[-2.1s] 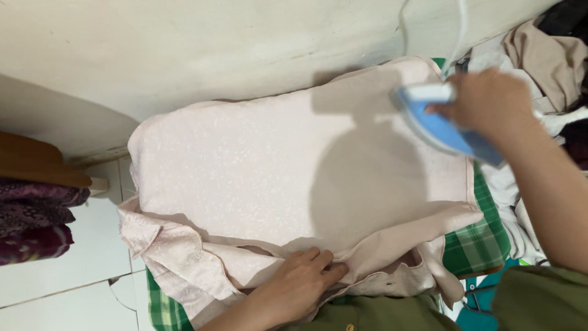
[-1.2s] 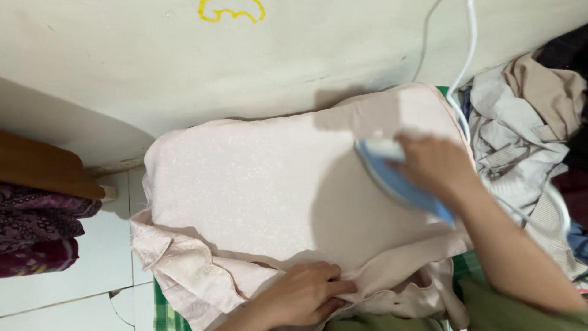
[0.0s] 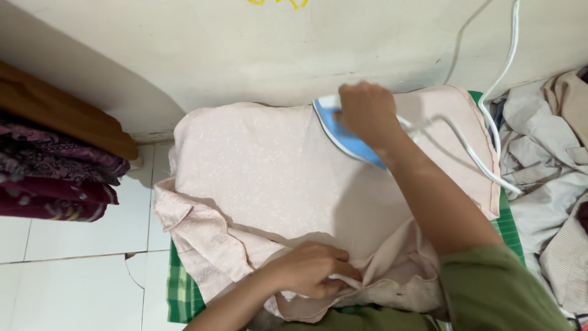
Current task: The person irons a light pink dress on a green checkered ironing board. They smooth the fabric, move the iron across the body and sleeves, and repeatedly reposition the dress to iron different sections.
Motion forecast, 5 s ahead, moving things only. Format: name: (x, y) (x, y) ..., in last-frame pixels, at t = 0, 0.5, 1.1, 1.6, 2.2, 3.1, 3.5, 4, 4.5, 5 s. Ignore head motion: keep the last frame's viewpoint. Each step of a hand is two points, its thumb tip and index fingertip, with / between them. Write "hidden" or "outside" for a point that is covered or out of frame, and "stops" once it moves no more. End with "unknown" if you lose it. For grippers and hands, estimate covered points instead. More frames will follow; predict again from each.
blue and white iron: (351, 131) (377, 214) (315, 165) (288, 153) (290, 208) (380, 188) (517, 176) (556, 130) (516, 142) (502, 129)
light pink dress: (312, 198) (313, 193) (308, 199) (316, 200) (327, 184) (311, 197) (316, 194) (321, 189) (326, 194) (326, 194)
left hand: (340, 290)/(359, 282) (341, 295)/(357, 289) (329, 288)/(345, 276) (337, 297)/(345, 281) (340, 295)/(352, 279) (331, 290)/(340, 276) (336, 283)/(346, 270) (346, 286)/(349, 274) (306, 246)/(312, 220) (161, 172)/(158, 181)
right hand: (336, 118)/(348, 106) (355, 212)/(357, 191) (303, 164)/(306, 143) (277, 147)/(284, 133) (273, 215)/(269, 193) (363, 177)/(380, 160) (502, 157)/(529, 144) (541, 149)/(559, 135) (496, 157)/(508, 142) (508, 105)/(519, 95)

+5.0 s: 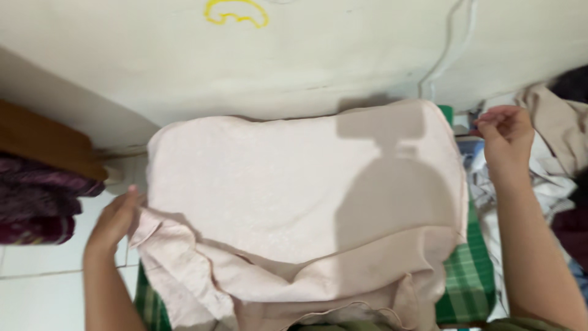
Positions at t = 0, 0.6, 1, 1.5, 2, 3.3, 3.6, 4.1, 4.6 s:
light pink dress: (301, 216) (303, 214) (300, 215) (285, 208) (302, 219) (307, 231) (304, 231) (316, 232) (318, 230)
left hand: (134, 188)/(133, 195) (120, 176)/(112, 169) (139, 187)/(126, 176) (77, 187)/(53, 170) (118, 277)/(123, 259) outside/(144, 313) (114, 281)/(76, 263) (191, 157)/(180, 166) (186, 160)/(177, 168)
right hand: (481, 126)/(491, 116) (419, 101)/(431, 96) (421, 81)/(428, 75) (502, 89)/(505, 88) (501, 236)/(503, 227) (493, 306)/(485, 290) (506, 233)/(508, 223) (424, 113)/(440, 115) (458, 116)/(465, 119)

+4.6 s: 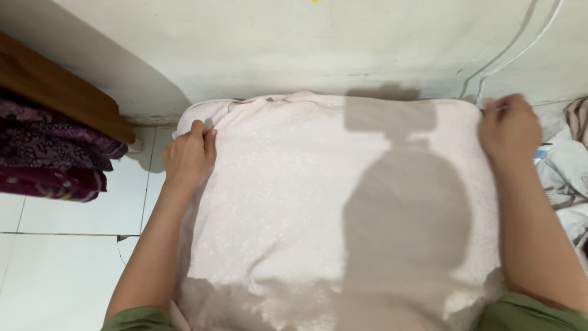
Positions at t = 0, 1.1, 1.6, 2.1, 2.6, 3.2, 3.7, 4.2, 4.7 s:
blue and white iron: (542, 153) (582, 130) (401, 191) (425, 244) (462, 153) (388, 178) (357, 225) (325, 151) (319, 232)
light pink dress: (338, 213) (325, 213) stops
left hand: (213, 130)/(204, 138) (171, 159)/(165, 167) (220, 163)/(205, 142) (226, 167)/(213, 147) (224, 167)/(212, 148) (224, 170)/(212, 150) (223, 169)/(210, 149) (221, 168)/(210, 152) (179, 148)/(183, 139)
right hand: (499, 110)/(505, 114) (564, 161)/(586, 139) (425, 190)/(378, 167) (427, 221)/(437, 190) (449, 111)/(472, 97) (383, 146)/(398, 127) (359, 205)/(365, 175) (321, 129)/(336, 113) (322, 220)/(324, 188)

